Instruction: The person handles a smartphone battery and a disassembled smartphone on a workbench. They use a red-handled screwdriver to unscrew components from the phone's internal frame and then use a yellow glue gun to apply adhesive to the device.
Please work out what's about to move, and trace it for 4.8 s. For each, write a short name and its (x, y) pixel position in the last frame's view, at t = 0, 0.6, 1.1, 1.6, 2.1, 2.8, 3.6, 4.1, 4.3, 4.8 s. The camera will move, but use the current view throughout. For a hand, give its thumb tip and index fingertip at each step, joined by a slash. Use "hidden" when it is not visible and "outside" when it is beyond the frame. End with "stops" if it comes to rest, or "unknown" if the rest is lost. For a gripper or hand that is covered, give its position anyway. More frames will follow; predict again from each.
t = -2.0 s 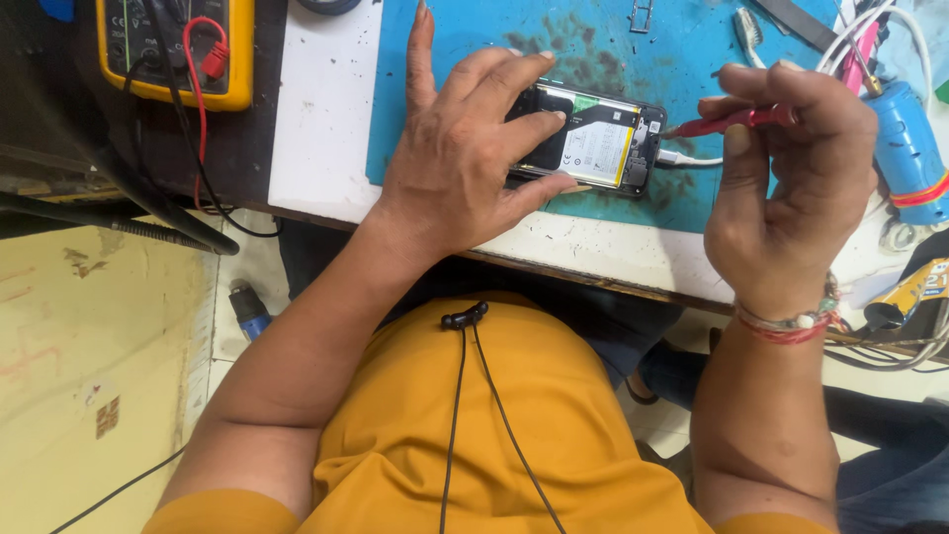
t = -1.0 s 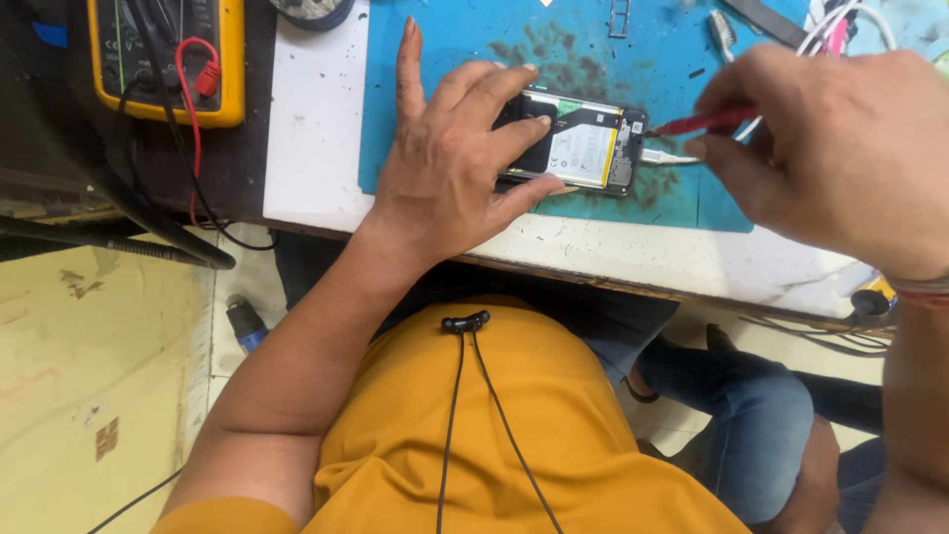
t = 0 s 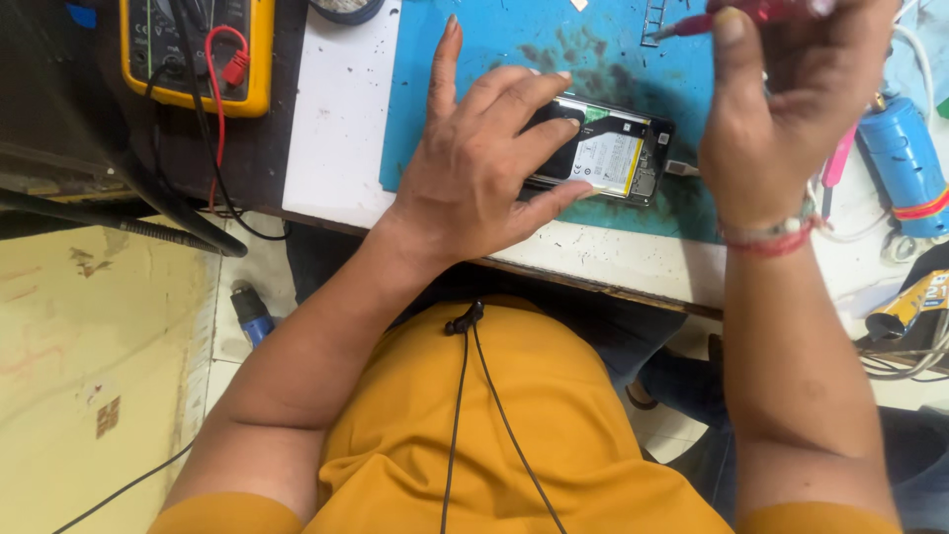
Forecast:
red precision screwdriver: (741, 15) (682, 136) (678, 139) (658, 157) (750, 148) (713, 191) (711, 201) (678, 200) (684, 198) (695, 201)
left hand: (581, 188)/(568, 131) (561, 149)/(560, 137) (564, 150)/(560, 143) (559, 152)/(554, 151) (579, 193)/(572, 138) (575, 198)/(568, 151) (579, 195)/(571, 149) (583, 197)/(576, 147) stops
right hand: (730, 23)/outside (686, 140)/(744, 112) (683, 147)/(738, 116) (644, 164)/(705, 137) (729, 154)/(834, 125) (707, 198)/(767, 180) (681, 199)/(728, 212) (683, 214)/(742, 217) (685, 210)/(730, 209) (678, 199)/(737, 210)

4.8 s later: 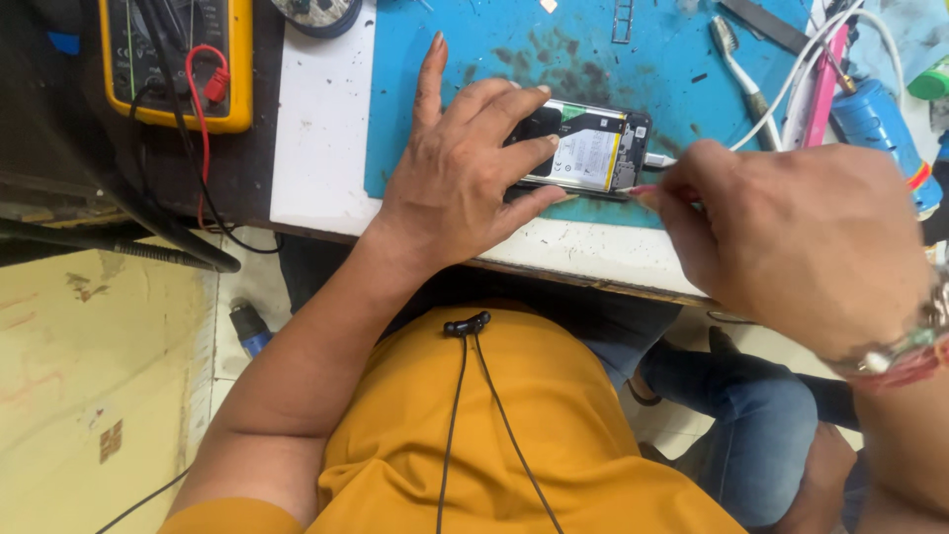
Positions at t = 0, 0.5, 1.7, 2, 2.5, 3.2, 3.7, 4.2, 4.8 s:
red precision screwdriver: (667, 193) (664, 17) hidden hidden hidden (693, 154) (685, 169) (694, 174) (715, 111)
left hand: (563, 198)/(553, 146) (567, 148)/(504, 46) (503, 108)/(502, 90) (513, 117)/(506, 102) (520, 123)/(514, 103) (596, 174)/(586, 134) (587, 172)/(585, 163) (598, 184)/(595, 157) (606, 201)/(590, 163)
right hand: (649, 192)/(709, 200) (670, 29)/(696, 41) outside outside outside (729, 148)/(767, 124) (709, 168)/(750, 140) (709, 179)/(790, 145) (714, 115)/(764, 83)

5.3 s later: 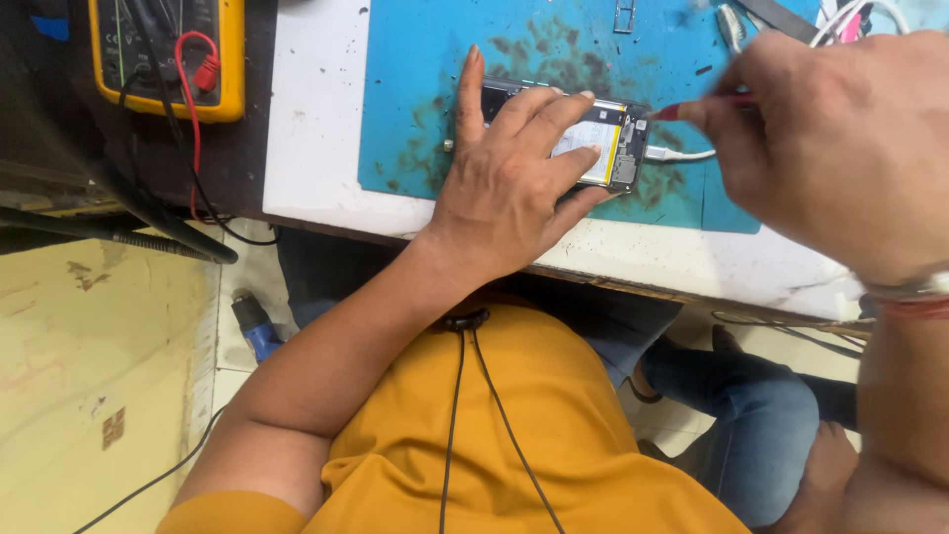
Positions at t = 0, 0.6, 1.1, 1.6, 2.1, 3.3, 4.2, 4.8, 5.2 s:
opened black smartphone: (560, 136) (561, 132) (563, 133) (566, 133) (563, 134) (552, 132) (549, 185) (583, 117) (581, 74)
red precision screwdriver: (712, 104) (685, 104) (688, 105) hidden hidden (827, 31) outside outside (805, 2)
left hand: (603, 194)/(591, 156) (602, 194)/(592, 156) (605, 193)/(592, 154) (606, 193)/(597, 155) (606, 193)/(594, 154) (609, 188)/(572, 192) (464, 244)/(458, 230) (528, 264)/(546, 220) (408, 147)/(401, 104)
right hand: (703, 102)/(747, 105) (695, 96)/(727, 94) (693, 86)/(741, 96) outside outside (820, 59)/(849, 9) (576, 283)/(589, 205) (656, 189)/(651, 164) (653, 157)/(670, 127)

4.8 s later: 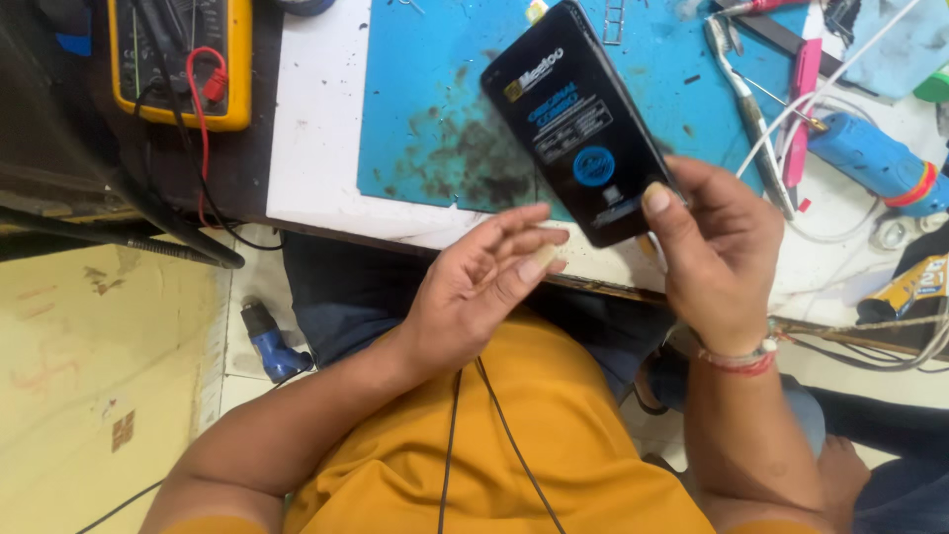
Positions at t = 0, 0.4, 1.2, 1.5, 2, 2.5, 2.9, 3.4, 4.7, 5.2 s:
opened black smartphone: (581, 125) (576, 84) (598, 155) stops
red precision screwdriver: (753, 6) (793, 14) (847, 24) (861, 27) (781, 28) (579, 140) (565, 158) (650, 163) (677, 209) (800, 201)
left hand: (527, 266)/(545, 224) (412, 151)/(407, 110) (372, 138)/(362, 109) (396, 142)/(391, 115) (404, 141)/(388, 109) (408, 148)/(396, 117) (436, 194)/(444, 149) (563, 201)/(560, 183) (594, 210)/(587, 186) unknown
right hand: (652, 195)/(647, 171) (648, 163)/(664, 134) (825, 36)/(818, 28) (826, 61)/(821, 53) (829, 0)/(792, 17) (534, 169)/(622, 72) (523, 174)/(598, 105) (630, 162)/(716, 114) (651, 217)/(769, 189) (786, 193)/(916, 203)

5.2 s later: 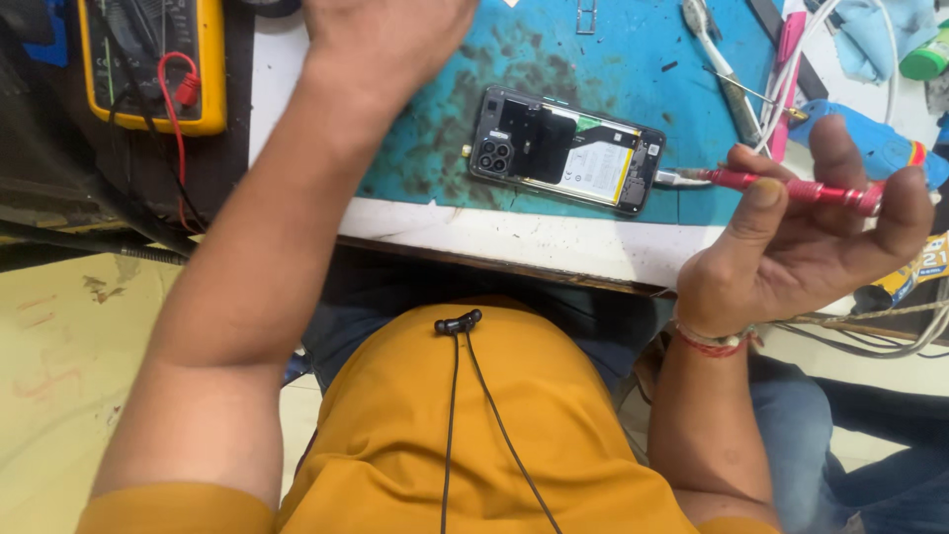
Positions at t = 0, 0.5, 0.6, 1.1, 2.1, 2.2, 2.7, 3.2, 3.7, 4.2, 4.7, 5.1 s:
opened black smartphone: (566, 150) (566, 150) (566, 150) (582, 152) (582, 156) (585, 154) (581, 154) (601, 168) (601, 168) (586, 151) (574, 154) (570, 151)
red precision screwdriver: (783, 188) (780, 189) (779, 173) (762, 161) (740, 172) (709, 171) (708, 166) (484, 102) (604, 178) (730, 203) (713, 209) (681, 215)
right hand: (769, 181)/(901, 189) (768, 183)/(899, 189) (764, 169)/(889, 174) (753, 166)/(861, 152) (729, 161)/(773, 167) (727, 164)/(763, 169) (724, 147)/(765, 160) (492, 110)/(516, 69) (625, 193)/(675, 170) (736, 207)/(801, 201) (721, 211)/(789, 196) (676, 214)/(737, 199)

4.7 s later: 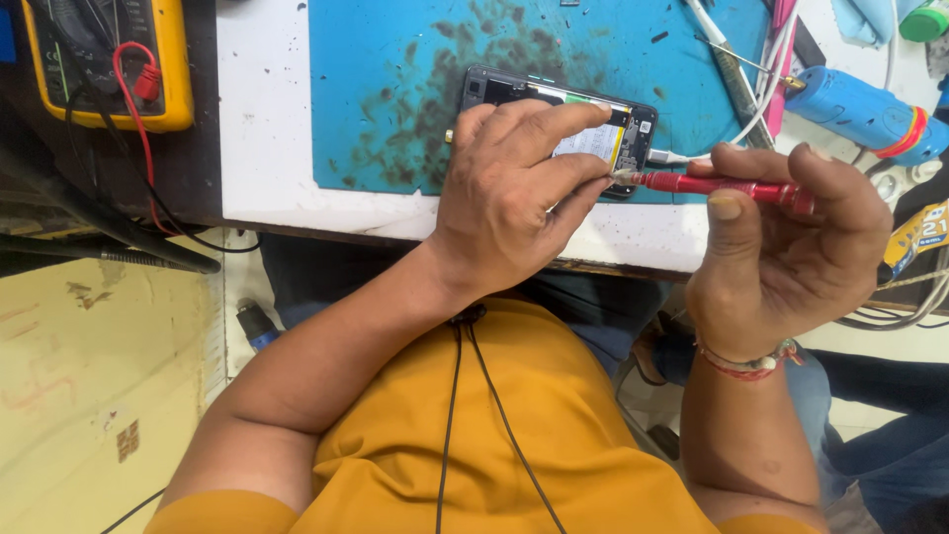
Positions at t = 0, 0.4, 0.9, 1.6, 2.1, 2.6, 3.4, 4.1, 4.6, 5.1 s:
opened black smartphone: (560, 133) (557, 131) (561, 135) (558, 135) (558, 137) (558, 137) (494, 159) (469, 146) (474, 136) (472, 139)
red precision screwdriver: (712, 187) (677, 196) (705, 177) (718, 97) (690, 108) (715, 89) (459, 24) (618, 98) (618, 127) (617, 141)
left hand: (604, 184)/(598, 167) (595, 183)/(591, 166) (607, 202)/(597, 154) (613, 209)/(600, 158) (611, 205)/(599, 158) (611, 206)/(600, 162) (516, 205)/(486, 160) (513, 164)/(501, 144) (515, 154)/(506, 142) (518, 157)/(511, 148)
right hand: (721, 189)/(793, 171) (672, 194)/(736, 176) (714, 173)/(769, 146) (725, 94)/(768, 53) (706, 92)/(759, 97) (697, 79)/(765, 89) (469, 27)/outside (652, 82)/(693, 30) (636, 132)/(699, 86) (625, 148)/(691, 106)

